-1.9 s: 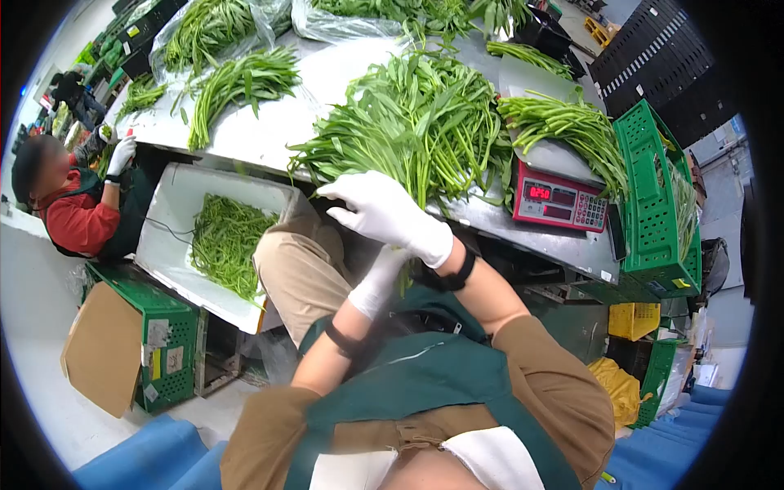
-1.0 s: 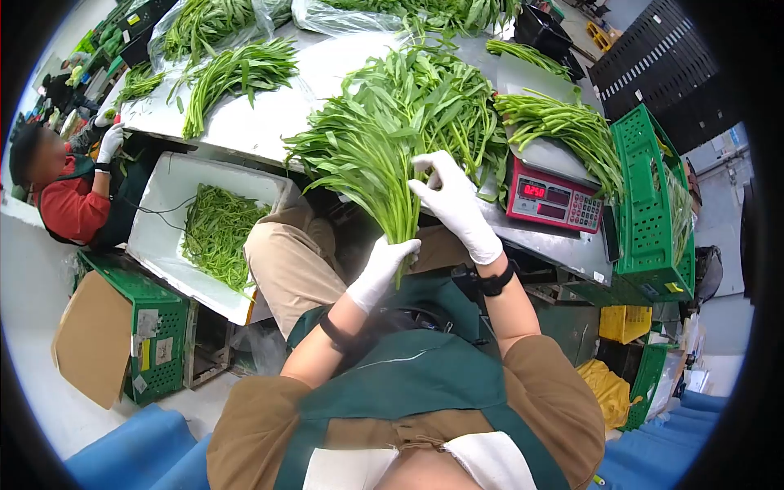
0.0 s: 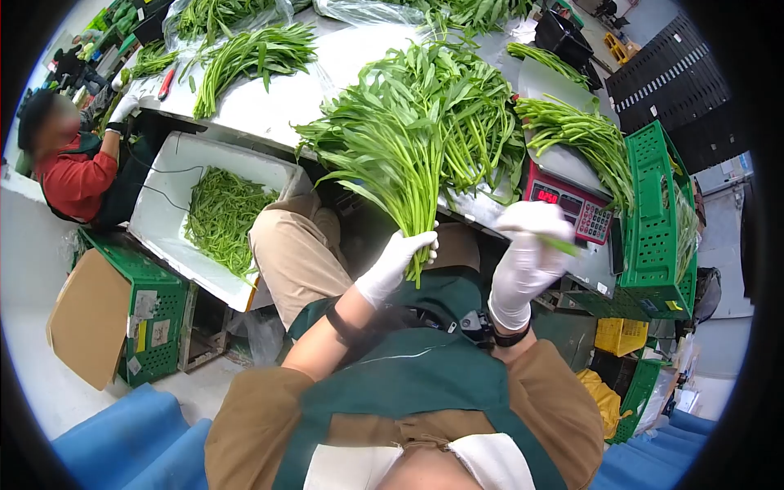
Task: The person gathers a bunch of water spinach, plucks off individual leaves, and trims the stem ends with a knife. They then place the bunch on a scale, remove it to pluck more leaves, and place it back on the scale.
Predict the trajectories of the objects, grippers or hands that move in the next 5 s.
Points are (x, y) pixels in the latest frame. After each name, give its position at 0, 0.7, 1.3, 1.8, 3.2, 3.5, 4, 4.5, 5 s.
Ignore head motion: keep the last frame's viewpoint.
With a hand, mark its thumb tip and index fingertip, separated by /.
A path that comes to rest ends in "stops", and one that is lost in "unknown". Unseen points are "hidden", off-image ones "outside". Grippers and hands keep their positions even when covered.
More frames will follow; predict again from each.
bunch of water spinach: (394, 171) (392, 168) (389, 168) (370, 170) (381, 168) (383, 166) (377, 165) (396, 170) (391, 143)
left hand: (432, 236)/(436, 227) (433, 236)/(429, 235) (434, 239)/(428, 230) (434, 236)/(433, 229) (435, 236)/(426, 229) (437, 233)/(428, 222) (432, 235)/(423, 227) (431, 232)/(426, 228) (410, 222)/(412, 217)
right hand: (518, 229)/(519, 225) (428, 180)/(429, 171) (437, 196)/(432, 190) (374, 155)/(371, 137) (409, 205)/(412, 196) (419, 197)/(411, 185) (394, 181)/(396, 175) (417, 271)/(418, 274) (353, 242)/(337, 222)

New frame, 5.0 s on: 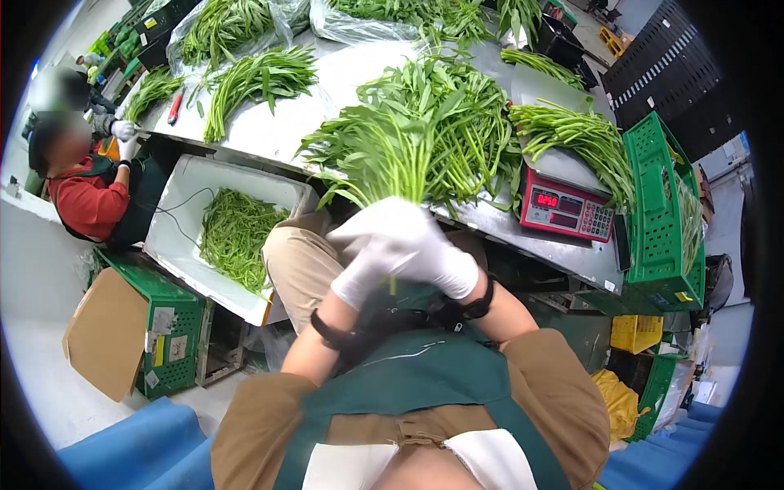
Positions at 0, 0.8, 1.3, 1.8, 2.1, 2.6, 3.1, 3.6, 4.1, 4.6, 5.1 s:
bunch of water spinach: (392, 159) (412, 140) (417, 151) (411, 171) (418, 160) (415, 180) (414, 180) (418, 178) (416, 174) (416, 177) (418, 183)
left hand: (413, 233)/(416, 229) (386, 229)/(370, 211) (406, 243)/(414, 233) (423, 246)/(421, 236) (431, 246)/(423, 231) (426, 252)/(420, 245) (426, 255)/(420, 236) (430, 252)/(419, 229) (423, 244)/(417, 229) (421, 248)/(416, 235) (420, 250)/(419, 236)
right hand: (357, 253)/(341, 236) (374, 190)/(365, 191) (385, 212)/(376, 203) (420, 240)/(425, 242) (422, 230)/(418, 208) (441, 214)/(439, 208) (436, 236)/(429, 221) (424, 243)/(424, 235) (419, 240)/(420, 234) (417, 255)/(409, 250) (420, 261)/(408, 253)

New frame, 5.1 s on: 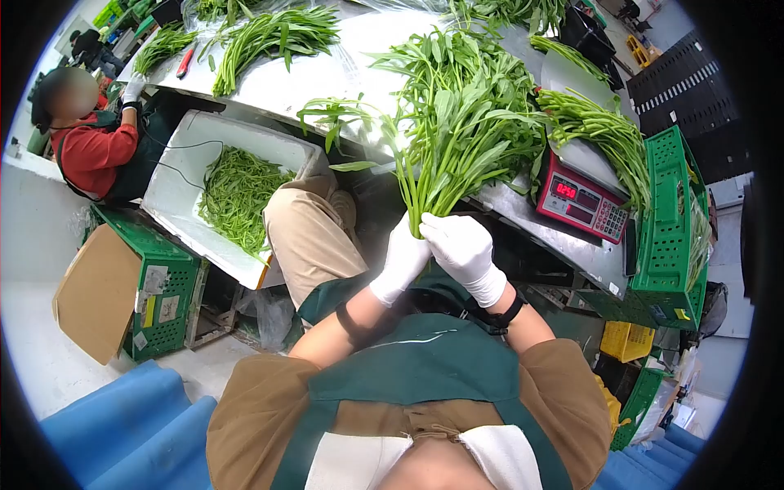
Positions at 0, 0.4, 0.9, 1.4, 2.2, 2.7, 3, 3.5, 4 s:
bunch of water spinach: (439, 153) (442, 150) (442, 151) (444, 138) (438, 149) (430, 150) (429, 150) (432, 150) (435, 152)
right hand: (434, 235)/(423, 224) (435, 216)/(430, 185) (418, 248)/(415, 241) (289, 259)/(265, 251) (637, 439)/(637, 447) (455, 164)/(463, 148) (449, 155)/(458, 141) (455, 194)/(460, 190) (450, 195)/(457, 183)

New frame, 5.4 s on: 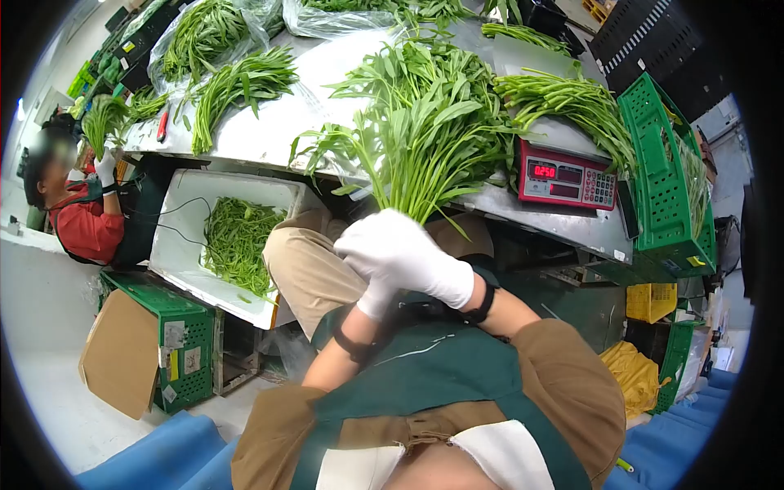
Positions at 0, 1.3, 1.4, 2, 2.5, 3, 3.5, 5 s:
bunch of water spinach: (410, 165) (416, 171) (416, 165) (416, 182) (423, 179) (420, 179) (423, 181) (430, 166)
left hand: (421, 244)/(411, 226) (418, 248)/(423, 231) (417, 252)/(419, 228) (413, 242)/(432, 240) (420, 243)/(446, 242) (417, 232)/(444, 232) (436, 237)/(461, 226) (450, 240)/(458, 230)
right hand: (357, 259)/(339, 238) (383, 228)/(381, 207) (364, 244)/(359, 229) (428, 233)/(430, 213) (443, 234)/(437, 228) (449, 243)/(450, 236) (444, 295)/(438, 300) (467, 258)/(471, 272)

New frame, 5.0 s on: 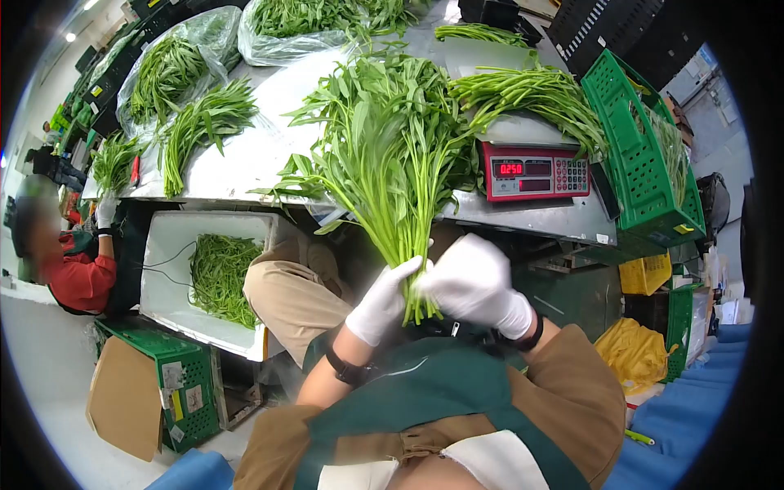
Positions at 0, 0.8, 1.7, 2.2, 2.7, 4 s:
bunch of water spinach: (390, 184) (396, 180) (380, 182) (386, 189) (412, 172) (347, 205)
left hand: (418, 256)/(427, 243) (416, 249)/(440, 231) (385, 258)/(390, 258) (386, 268)/(392, 269) (438, 276)/(432, 263) (401, 273)/(406, 266)
right hand: (429, 276)/(436, 289) (404, 331)/(393, 316) (446, 242)/(421, 257) (407, 239)/(393, 235) (408, 276)/(404, 239) (393, 265)/(404, 259)

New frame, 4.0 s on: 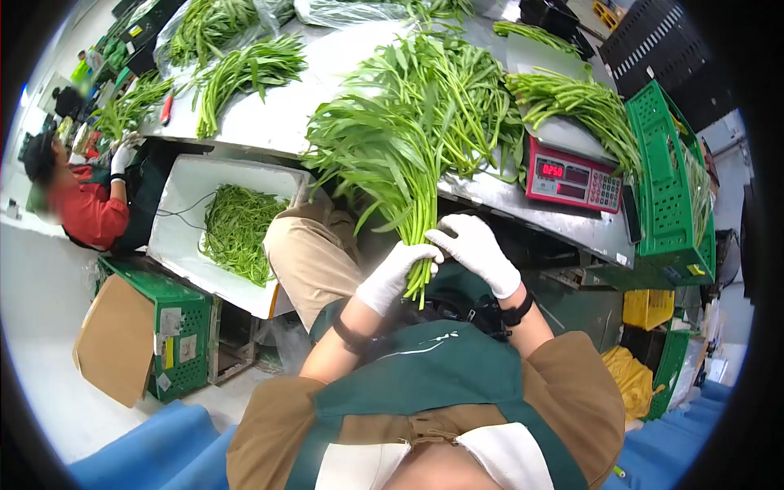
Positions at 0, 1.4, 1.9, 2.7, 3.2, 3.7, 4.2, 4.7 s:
bunch of water spinach: (392, 171) (423, 162) (416, 158) (425, 168) (427, 178) (427, 170) (418, 166) (427, 166)
left hand: (434, 249)/(439, 244) (452, 239)/(453, 234) (451, 240)/(451, 239) (451, 250)/(454, 237) (457, 249)/(459, 238) (464, 245)/(462, 239) (460, 245)/(452, 231) (451, 242)/(461, 234)
right hand: (429, 240)/(440, 236) (544, 187)/(544, 190) (440, 193)/(444, 180) (463, 207)/(465, 207) (463, 216)/(467, 204) (358, 265)/(340, 227) (446, 219)/(453, 196) (449, 204)/(452, 198)

